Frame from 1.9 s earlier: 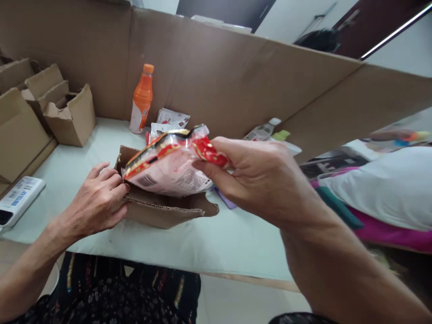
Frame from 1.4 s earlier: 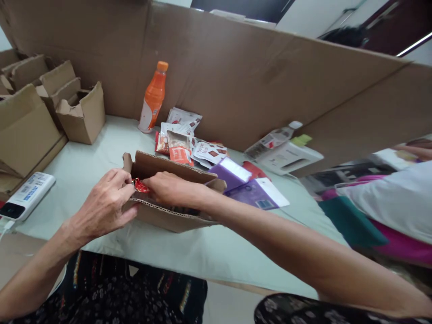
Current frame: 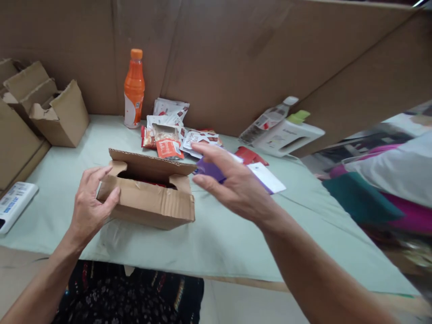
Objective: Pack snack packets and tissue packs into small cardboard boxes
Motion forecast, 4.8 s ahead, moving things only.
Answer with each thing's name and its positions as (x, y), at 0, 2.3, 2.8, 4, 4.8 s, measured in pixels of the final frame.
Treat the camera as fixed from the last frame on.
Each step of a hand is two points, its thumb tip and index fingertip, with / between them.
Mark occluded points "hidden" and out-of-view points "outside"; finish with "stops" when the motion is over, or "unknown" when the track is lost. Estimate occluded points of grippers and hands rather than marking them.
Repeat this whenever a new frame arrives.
small cardboard box: (149, 192) (320, 158) (335, 165) stops
white charging cable: hidden hidden hidden (36, 285) outside
left hand: (113, 186)/(112, 167) (147, 203)/(150, 193) (152, 206)/(155, 199) (14, 255)/(16, 253) outside
right hand: (188, 182)/(179, 159) (335, 153)/(366, 142) (356, 181)/(363, 172) (175, 248)/(170, 246) (148, 277)/(142, 276)

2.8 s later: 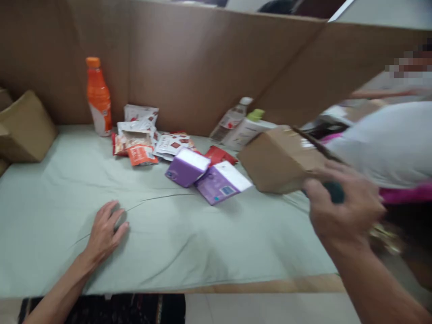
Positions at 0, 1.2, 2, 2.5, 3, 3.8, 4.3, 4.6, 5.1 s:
left hand: (123, 222)/(126, 213) outside outside outside outside outside outside outside outside
right hand: (298, 175)/(303, 166) (145, 269)/(140, 267) (112, 314)/(106, 313) (113, 319)/(109, 316) (111, 314)/(105, 315) (113, 295)/(109, 298) (110, 282)/(109, 287) (111, 280)/(109, 285) (109, 277)/(108, 284)

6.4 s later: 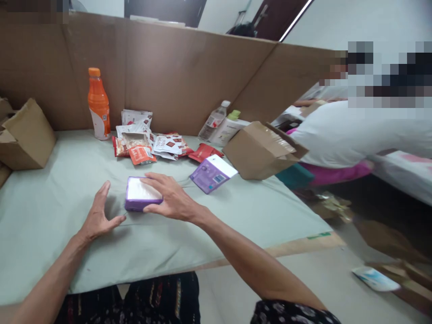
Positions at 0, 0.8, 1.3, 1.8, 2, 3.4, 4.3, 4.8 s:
small cardboard box: (28, 135) (28, 135) (29, 142) (46, 185) (97, 223) (126, 228) (126, 215) (123, 213)
purple tissue pack: (143, 193) (148, 196) (147, 196) (174, 209) (189, 210) (148, 187) (106, 211) (102, 209)
purple tissue pack: (213, 174) (178, 174) (172, 172) stops
left hand: (122, 214)/(108, 181) (96, 194)/(83, 171) (29, 138)/(9, 125) (12, 199)/(22, 194) (32, 240)/(60, 250) (73, 249)/(88, 246) (79, 246)/(88, 243) (74, 237)/(88, 235)
right hand: (144, 206)/(139, 181) (174, 174)/(175, 160) (145, 200)/(140, 170) (171, 214)/(163, 191) (184, 212)/(180, 190) (160, 209)/(160, 166) (118, 223)/(115, 204) (174, 176)/(169, 149)

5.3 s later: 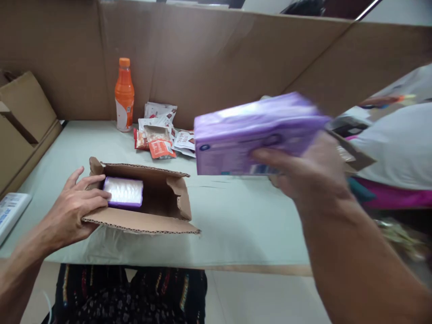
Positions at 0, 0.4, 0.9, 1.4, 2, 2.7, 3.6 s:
small cardboard box: (142, 200) (137, 212) (132, 209) (127, 208) (142, 200) (154, 188) (149, 189)
purple tissue pack: (179, 173) (158, 183) (174, 191) (159, 202) (162, 199) stops
left hand: (99, 210)/(106, 211) (96, 212)/(103, 215) (96, 210)/(103, 214) (95, 212)/(110, 204) (103, 210)/(102, 181) (99, 198)/(114, 183) (116, 189)/(114, 161)

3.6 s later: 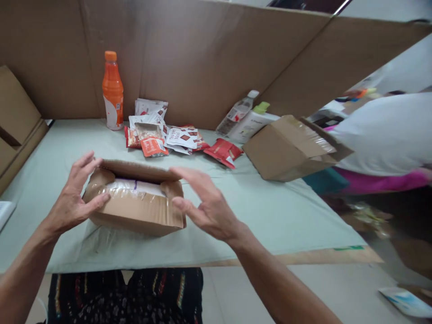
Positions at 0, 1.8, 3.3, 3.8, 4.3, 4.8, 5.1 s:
small cardboard box: (136, 200) hidden (331, 202) stops
left hand: (108, 192)/(104, 162) (133, 196)/(135, 192) unknown

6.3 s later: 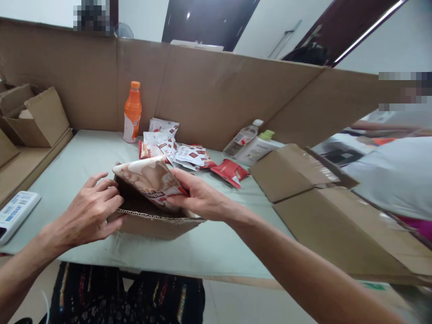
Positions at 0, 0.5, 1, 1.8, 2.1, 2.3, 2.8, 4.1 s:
small cardboard box: (155, 214) (162, 205) (157, 200) (154, 201) (155, 200) (157, 198) (159, 200) (155, 201)
orange and beige snack pouch: (154, 184) (145, 204) (138, 207) (154, 215) stops
bunch of white Super Meal pouches: (192, 156) (192, 156) (192, 156) (193, 154) (206, 178) (205, 180) hidden (143, 200)
left hand: (123, 209)/(119, 210) (121, 209)/(118, 209) (116, 203)/(133, 200) (108, 209)/(132, 209) (109, 208)/(135, 201) (112, 210)/(133, 213) (112, 212)/(129, 218) (113, 211)/(131, 208)
right hand: (164, 200)/(156, 188) (165, 208)/(155, 208) (156, 219)/(145, 212) (193, 155)/(192, 156) (209, 180)/(209, 182) (208, 185)/(215, 188) unknown

